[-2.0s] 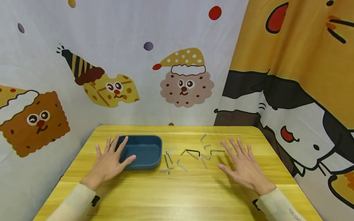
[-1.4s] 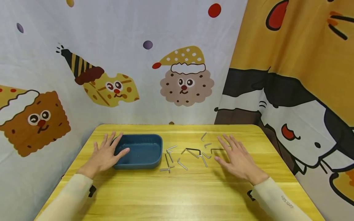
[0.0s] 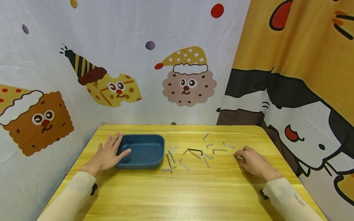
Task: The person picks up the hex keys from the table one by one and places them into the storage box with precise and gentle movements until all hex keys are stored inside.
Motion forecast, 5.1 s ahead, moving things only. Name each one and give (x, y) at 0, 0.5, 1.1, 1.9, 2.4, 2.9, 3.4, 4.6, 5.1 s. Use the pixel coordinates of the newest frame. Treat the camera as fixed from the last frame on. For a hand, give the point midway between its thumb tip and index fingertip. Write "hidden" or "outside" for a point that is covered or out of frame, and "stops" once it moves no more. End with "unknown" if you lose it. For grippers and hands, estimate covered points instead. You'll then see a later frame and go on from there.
silver hex key: (238, 158) (237, 163) (238, 161) (239, 161) (239, 161) (232, 158) (217, 154) (177, 145) (163, 143)
right hand: (237, 160) (233, 165) (236, 162) (237, 162) (236, 164) (230, 160) (216, 153) (174, 145) (159, 142)

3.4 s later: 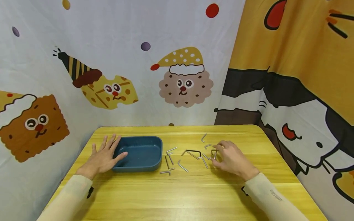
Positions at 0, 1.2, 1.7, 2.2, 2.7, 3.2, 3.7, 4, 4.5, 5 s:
silver hex key: (215, 155) (175, 147) (161, 145) (146, 142) (137, 144) (136, 148) (134, 153) stops
right hand: (214, 154) (172, 147) (157, 144) (142, 143) (134, 146) (131, 149) (132, 144) (137, 142) (153, 142) (170, 149)

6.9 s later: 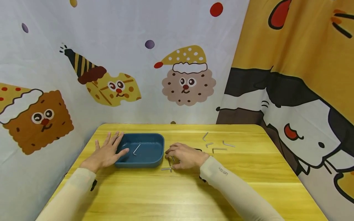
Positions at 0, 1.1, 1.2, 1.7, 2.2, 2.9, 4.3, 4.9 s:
dark gray hex key: (169, 161) (169, 162) (169, 162) (170, 161) (172, 156) (160, 145) hidden (131, 156)
right hand: (170, 163) (169, 165) (168, 164) (170, 162) (171, 154) (159, 145) (127, 150) (124, 148)

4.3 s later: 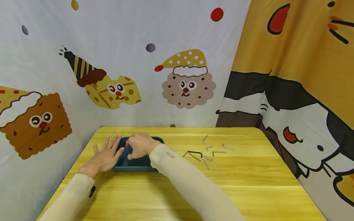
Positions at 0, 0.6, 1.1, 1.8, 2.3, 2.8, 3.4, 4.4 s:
right hand: (127, 154) (124, 152) (131, 150) (154, 162) (167, 166) (172, 171) (171, 181) (165, 180)

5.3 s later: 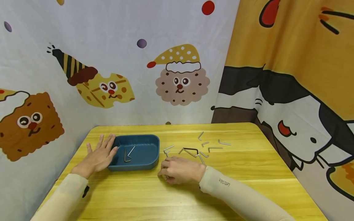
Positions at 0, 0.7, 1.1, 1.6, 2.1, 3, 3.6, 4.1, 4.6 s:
small silver hex key: (164, 176) (165, 176) (164, 171) (157, 161) (150, 156) (135, 146) (138, 149) (140, 152) (140, 152)
right hand: (163, 179) (163, 177) (161, 173) (153, 164) (146, 159) (130, 150) (133, 151) (137, 150) (145, 149)

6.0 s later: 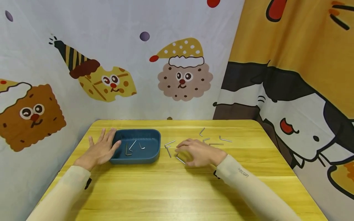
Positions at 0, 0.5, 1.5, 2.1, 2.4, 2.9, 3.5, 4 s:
silver hex key: (180, 160) (180, 160) (181, 161) (182, 162) (182, 161) (183, 161) (180, 160) (174, 156)
right hand: (181, 158) (180, 162) (180, 164) (181, 163) (181, 163) (182, 163) (179, 161) (173, 156)

